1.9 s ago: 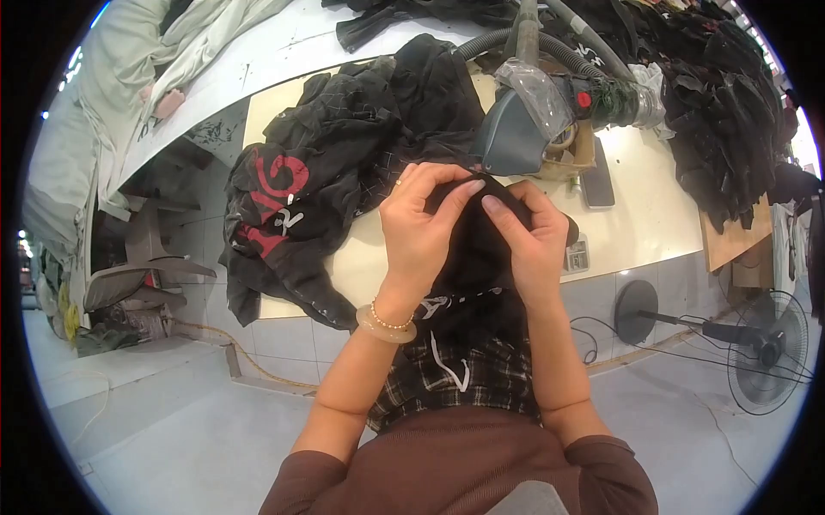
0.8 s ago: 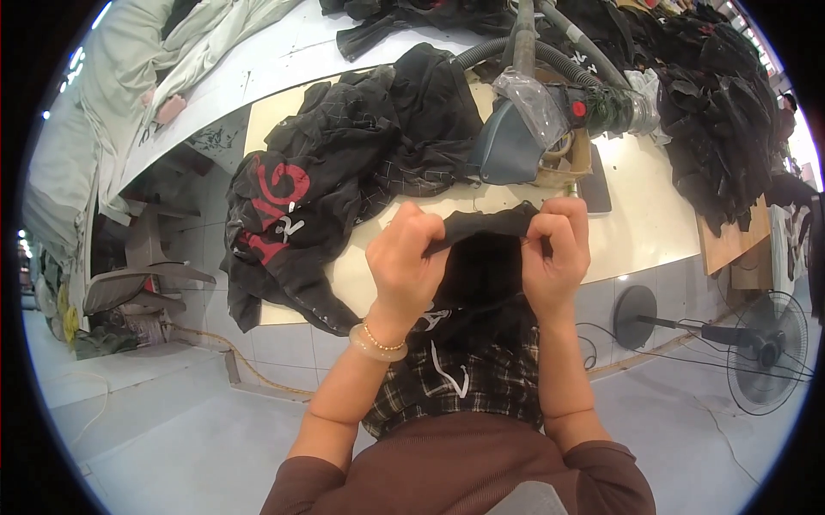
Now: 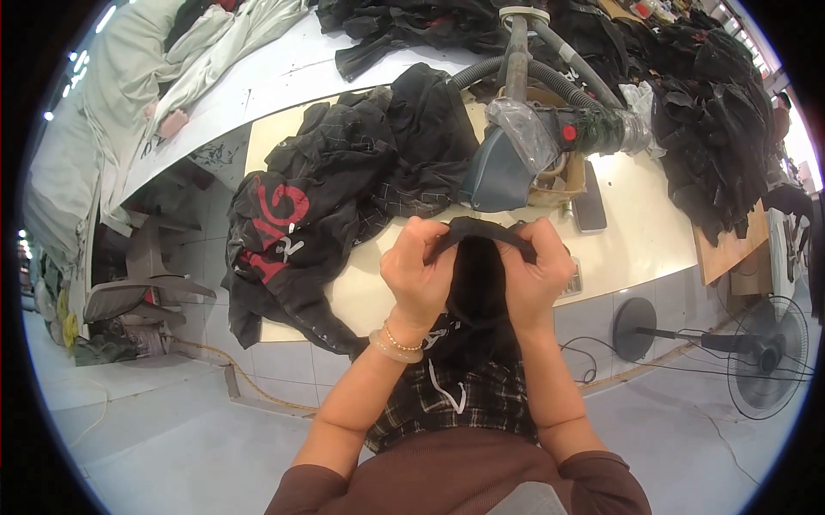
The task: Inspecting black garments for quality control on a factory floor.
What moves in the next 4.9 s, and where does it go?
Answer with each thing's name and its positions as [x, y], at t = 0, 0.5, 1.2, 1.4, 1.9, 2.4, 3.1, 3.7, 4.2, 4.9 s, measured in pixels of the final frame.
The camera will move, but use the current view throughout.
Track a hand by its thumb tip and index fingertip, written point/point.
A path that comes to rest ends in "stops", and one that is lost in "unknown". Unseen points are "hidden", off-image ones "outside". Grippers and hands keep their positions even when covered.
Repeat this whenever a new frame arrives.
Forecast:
black printed T-shirt: [474, 296] [475, 295] [473, 300] [472, 299] [471, 300] [473, 299] [476, 302] [490, 304] [449, 314] [481, 300]
left hand: [452, 229]/[441, 231] [456, 219]/[443, 218] [451, 233]/[449, 228] [449, 223]/[444, 218] [453, 218]/[449, 213] [456, 220]/[446, 226] [451, 238]/[445, 238] [422, 341]/[411, 321] [332, 328]/[305, 310] [432, 304]/[435, 304]
right hand: [495, 235]/[515, 238] [490, 226]/[511, 239] [486, 237]/[507, 249] [484, 240]/[504, 253] [483, 243]/[501, 262] [487, 234]/[508, 255] [496, 244]/[515, 261] [587, 250]/[572, 266] [600, 251]/[601, 245] [439, 318]/[449, 303]

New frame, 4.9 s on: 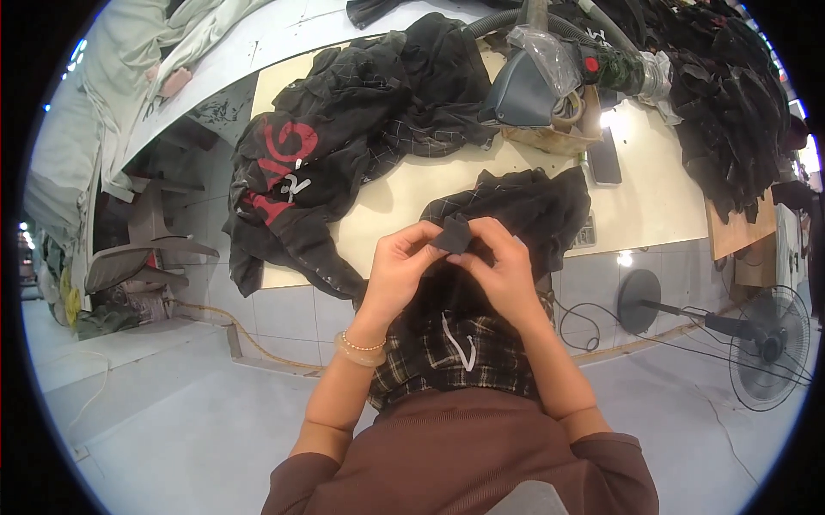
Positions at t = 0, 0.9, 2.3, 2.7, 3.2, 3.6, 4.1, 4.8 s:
black printed T-shirt: [496, 238] [490, 229] [485, 222] [486, 222] [489, 224] [487, 228] [486, 228] [486, 221]
left hand: [444, 240]/[448, 241] [475, 191]/[458, 145] [468, 147]/[463, 138] [469, 147]/[461, 140] [478, 146]/[471, 138] [481, 166]/[469, 151] [472, 172]/[465, 153] [470, 143]/[461, 138]
right hand: [451, 256]/[463, 241] [520, 178]/[530, 163] [495, 148]/[487, 150] [497, 151]/[489, 159] [506, 154]/[496, 149] [518, 177]/[527, 170] [515, 176]/[536, 168] [507, 159]/[531, 177]

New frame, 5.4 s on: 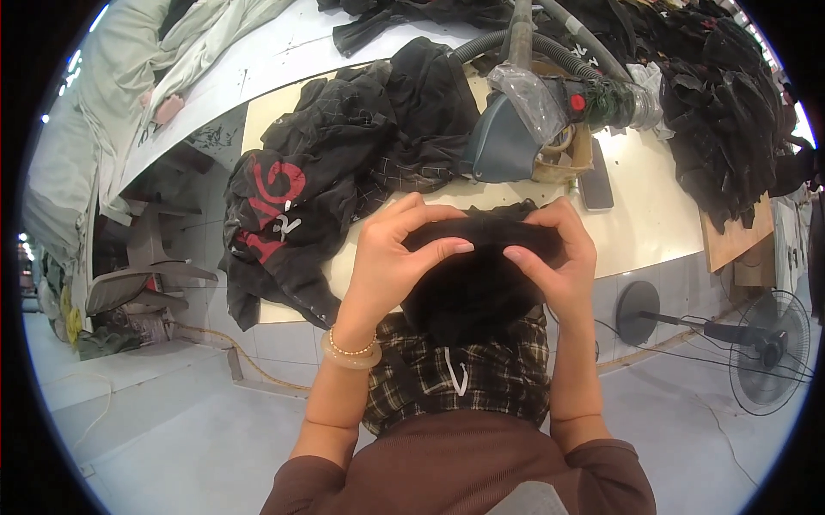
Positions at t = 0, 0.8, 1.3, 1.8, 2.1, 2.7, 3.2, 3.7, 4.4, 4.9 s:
left hand: [463, 251]/[451, 221] [473, 247]/[462, 236] [446, 196]/[437, 198] [452, 196]/[433, 202] [456, 194]/[437, 201] [459, 230]/[473, 244] [454, 205]/[470, 201] [470, 227]/[482, 203] [311, 247]/[324, 236] [386, 198]/[433, 202]
right hand: [507, 247]/[527, 229] [502, 203]/[500, 209] [497, 200]/[518, 205] [484, 200]/[502, 206] [488, 198]/[508, 210] [515, 224]/[501, 233] [507, 197]/[484, 195] [512, 204]/[495, 208] [663, 246]/[659, 240] [484, 241]/[481, 224]

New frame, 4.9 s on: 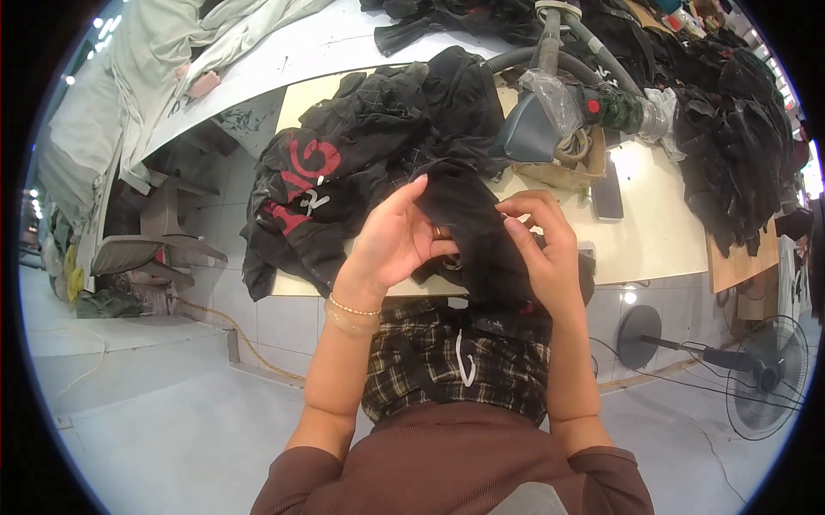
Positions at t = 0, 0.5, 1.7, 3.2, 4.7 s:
black printed T-shirt: [490, 257] [480, 256] [497, 245] [475, 268] [644, 259]
left hand: [419, 179]/[461, 187] [447, 192]/[436, 177] [496, 187]/[475, 193] [453, 211]/[454, 222] [273, 228]/[276, 227]
right hand: [506, 223]/[504, 208] [495, 225]/[495, 211] [509, 177]/[517, 197] [499, 235]/[480, 243] [698, 223]/[696, 214]

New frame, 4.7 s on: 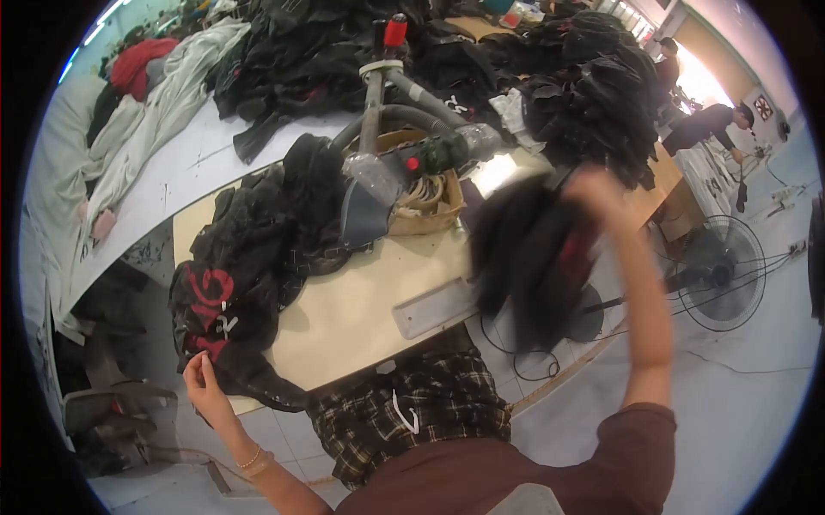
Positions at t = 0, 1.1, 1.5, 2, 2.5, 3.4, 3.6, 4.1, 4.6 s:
black T-shirt with red lettering and grid print: [232, 303] [251, 329] [289, 330] [315, 315] [306, 360] [344, 341] [344, 341] [308, 344] [308, 348]
left hand: [203, 358]/[205, 355] [385, 375]/[380, 365] [241, 319]/[217, 317] [287, 388]/[277, 365] [267, 438]/[257, 429] [372, 347]/[371, 338] [439, 352]/[433, 338] [372, 319]/[367, 308] [360, 326]/[362, 330]
right hand: [569, 202]/[566, 193] [347, 358]/[330, 330] [402, 330]/[391, 318] [444, 345]/[427, 333] [531, 325]/[520, 319] [470, 307]/[481, 308] [451, 308]/[460, 307] [381, 313]/[379, 303] [372, 312]/[375, 311]

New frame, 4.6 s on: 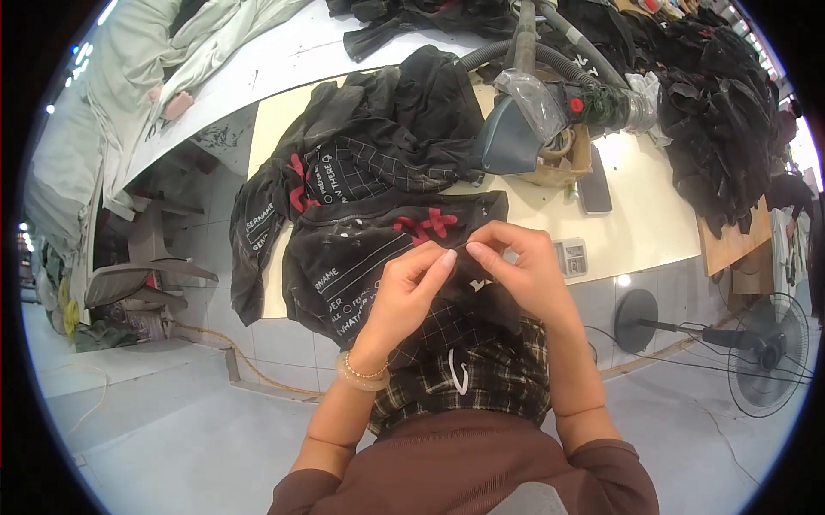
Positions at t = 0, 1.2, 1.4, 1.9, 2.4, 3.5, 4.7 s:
left hand: [452, 263]/[451, 268] [417, 219]/[437, 216] [419, 206]/[431, 201] [451, 215]/[456, 220] [456, 218]/[459, 225] [472, 230]/[470, 230] [470, 206]/[468, 194]
right hand: [472, 253]/[474, 253] [550, 216]/[541, 221] [545, 215]/[539, 220] [498, 254]/[499, 237] [500, 248]/[509, 248] [492, 230]/[494, 230] [493, 204]/[495, 201]

